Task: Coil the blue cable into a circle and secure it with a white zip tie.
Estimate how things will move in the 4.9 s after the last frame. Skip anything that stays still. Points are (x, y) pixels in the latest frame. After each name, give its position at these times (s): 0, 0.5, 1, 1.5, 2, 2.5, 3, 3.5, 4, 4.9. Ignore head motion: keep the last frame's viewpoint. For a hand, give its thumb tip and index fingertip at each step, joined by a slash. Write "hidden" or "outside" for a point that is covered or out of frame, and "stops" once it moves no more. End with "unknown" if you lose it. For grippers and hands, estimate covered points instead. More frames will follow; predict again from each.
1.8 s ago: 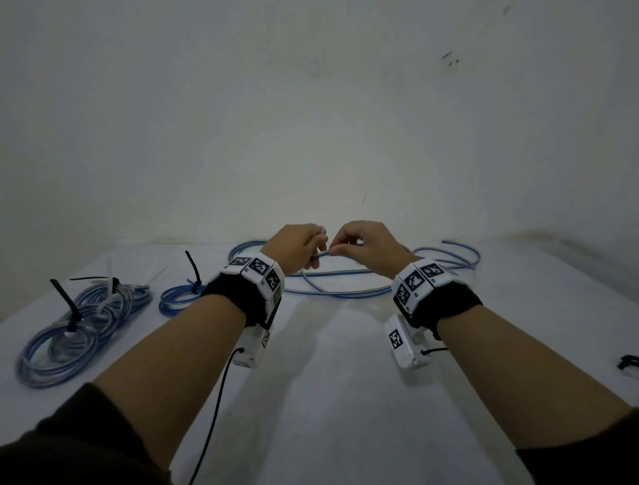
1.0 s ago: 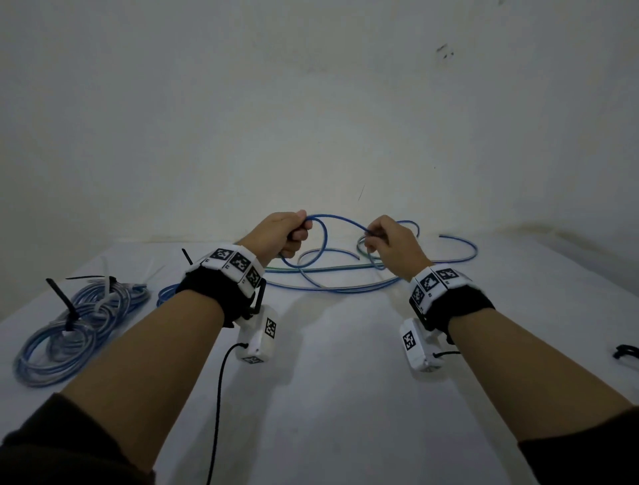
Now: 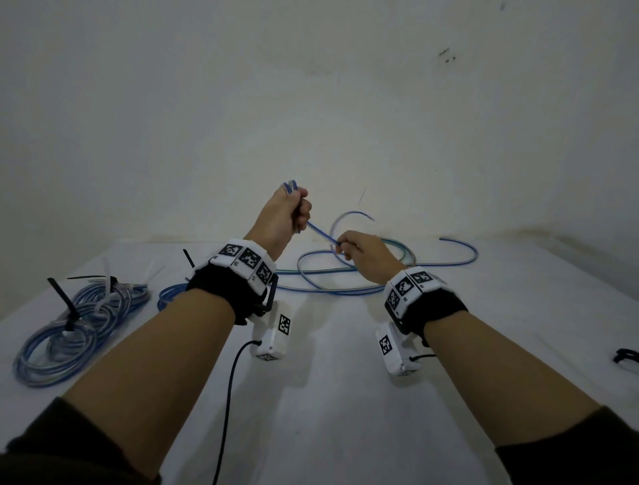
blue cable: (306, 218) (304, 225) (320, 239) (326, 236) (304, 252) (287, 226) (299, 206) (300, 204) (309, 230) (309, 254)
left hand: (295, 192)/(304, 197) (313, 224)/(309, 236) (311, 224)/(312, 256) (319, 231)/(292, 253) (317, 231)/(291, 246) (271, 206)/(269, 218) (293, 188)/(298, 207) (310, 203)/(315, 209) (314, 230)/(309, 240) (319, 225)/(299, 242)
right hand: (346, 245)/(338, 253) (331, 255)/(331, 246) (351, 231)/(346, 229) (347, 231)/(342, 240) (345, 231)/(349, 247) (377, 242)/(373, 246) (376, 228)/(370, 232) (339, 246)/(336, 257) (334, 245)/(336, 241) (336, 239)/(330, 241)

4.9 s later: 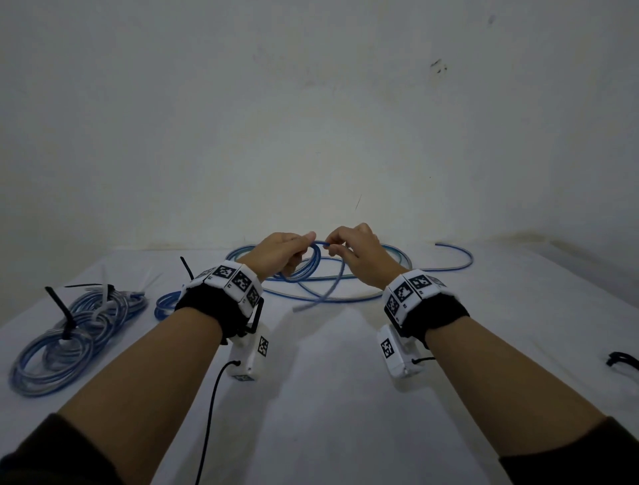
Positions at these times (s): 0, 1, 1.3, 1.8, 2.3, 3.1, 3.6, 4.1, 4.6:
blue cable: (305, 261) (289, 223) (290, 222) (309, 235) (332, 270) (472, 282) (565, 311) (552, 318) (495, 290)
white zip tie: hidden hidden hidden hidden hidden hidden hidden (584, 388) (554, 270)
left hand: (314, 232)/(295, 249) (266, 200)/(281, 206) (264, 198)/(283, 204) (303, 210)/(309, 227) (329, 210)/(329, 245) (464, 247)/(473, 262) (562, 271)/(562, 292) (547, 280)/(549, 300) (486, 256)/(487, 274)
right hand: (331, 246)/(326, 247) (333, 252)/(327, 252) (329, 253)/(324, 254) (331, 241)/(326, 236) (337, 241)/(333, 230) (479, 249)/(486, 250) (601, 279)/(586, 294) (580, 383)/(591, 379) (560, 291)/(560, 292)

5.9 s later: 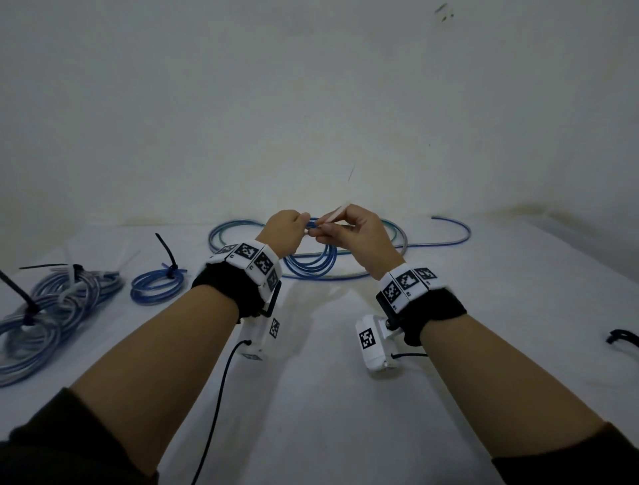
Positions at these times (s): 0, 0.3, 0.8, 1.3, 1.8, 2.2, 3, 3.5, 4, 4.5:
blue cable: (310, 253) (310, 248) (321, 243) (319, 233) (321, 237) (323, 238) (324, 255) (323, 261) (314, 255) (253, 240)
white zip tie: (333, 215) (338, 196) (335, 208) (332, 203) (334, 211) (340, 221) (341, 222) (342, 224) (331, 216) (248, 207)
left hand: (304, 212)/(303, 234) (309, 206)/(308, 215) (326, 207)/(324, 213) (321, 201)/(321, 201) (324, 208)/(324, 209) (329, 216)/(328, 219) (331, 213)/(337, 219) (334, 221)/(333, 231) (324, 218)/(323, 224) (240, 208)/(261, 208)
right hand: (324, 226)/(323, 225) (334, 202)/(326, 218) (346, 201)/(344, 208) (341, 207)/(344, 213) (340, 215)/(344, 223) (343, 211)/(339, 209) (346, 199)/(343, 210) (338, 205)/(343, 216) (328, 191)/(330, 208) (252, 210)/(254, 215)

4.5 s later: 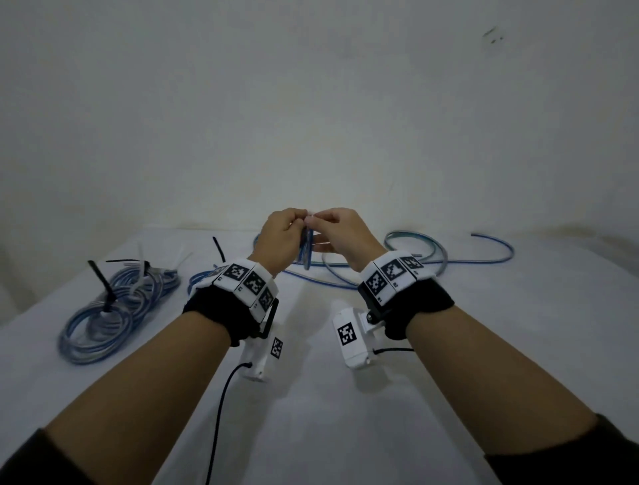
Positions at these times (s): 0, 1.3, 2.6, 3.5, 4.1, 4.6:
blue cable: (306, 247) (194, 287) stops
blue cable: (344, 279) (344, 279) (362, 212) (378, 192) (356, 218) (345, 217)
white zip tie: (309, 216) (182, 239) (223, 254) stops
left hand: (296, 217)/(314, 217) (201, 210)/(207, 210) (331, 228)/(332, 222) (349, 238)/(355, 245) (344, 191)/(354, 199) (344, 214)/(344, 227)
right hand: (307, 219)/(307, 224) (227, 264)/(241, 270) (394, 208)/(392, 212) (416, 185)/(405, 182) (379, 228)/(373, 236) (355, 244)/(352, 239)

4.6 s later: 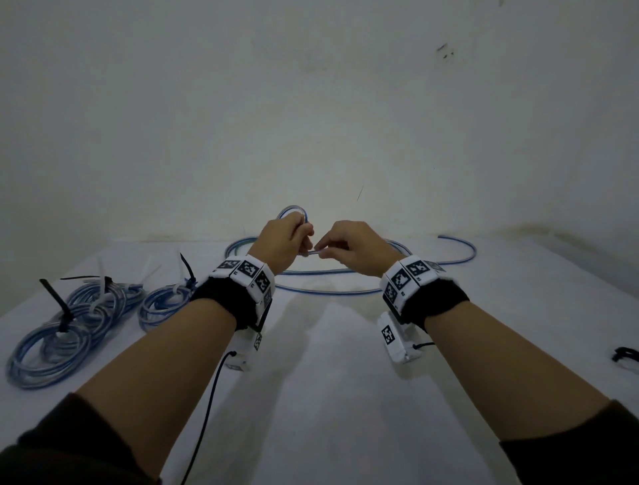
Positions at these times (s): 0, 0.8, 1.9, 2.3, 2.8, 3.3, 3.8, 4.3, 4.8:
blue cable: (301, 226) (324, 238) (296, 206) (285, 215) (298, 232) (309, 225) (292, 235) (293, 245) (299, 254)
left hand: (306, 222)/(307, 235) (313, 230)/(315, 251) (275, 201)/(284, 208) (281, 192)/(292, 197) (289, 211)/(291, 224) (292, 217)/(299, 245) (289, 211)/(280, 236) (291, 217)/(307, 239) (294, 220)/(309, 248)
right hand: (318, 251)/(315, 246) (338, 229)/(336, 238) (365, 220)/(357, 223) (324, 230)/(315, 240) (338, 233)/(337, 232) (336, 219)/(330, 221) (332, 222)/(324, 233) (334, 218)/(329, 225) (329, 208)/(321, 220)

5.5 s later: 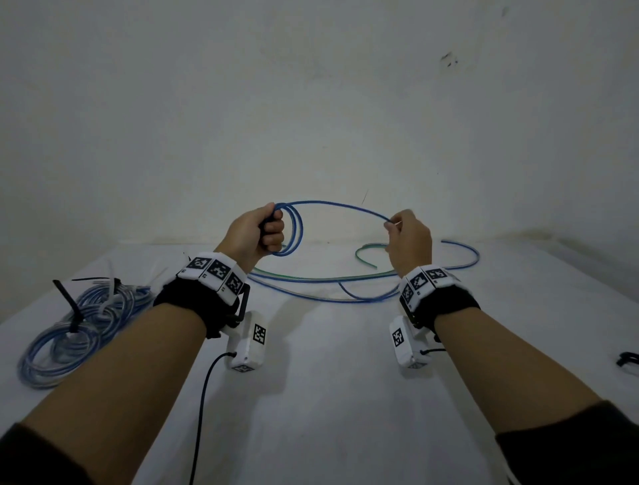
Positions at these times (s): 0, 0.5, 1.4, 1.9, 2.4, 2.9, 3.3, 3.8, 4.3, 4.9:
blue cable: (288, 227) (285, 210) (314, 243) (310, 248) (298, 229) (308, 228) (316, 233) (371, 263) (487, 275) (574, 314)
left hand: (272, 205)/(276, 217) (279, 191)/(283, 197) (308, 229)/(310, 249) (306, 215)/(302, 236) (277, 210)/(289, 214) (293, 207)/(310, 211) (311, 211)/(324, 220) (370, 217)/(378, 242) (470, 239)/(492, 257) (558, 274)/(573, 296)
right hand: (389, 221)/(391, 225) (353, 238)/(346, 245) (333, 236)/(330, 239) (344, 238)/(337, 242) (352, 256)/(329, 256) (326, 262)/(324, 262) (335, 248)/(330, 246) (377, 229)/(369, 224) (492, 242)/(489, 238) outside

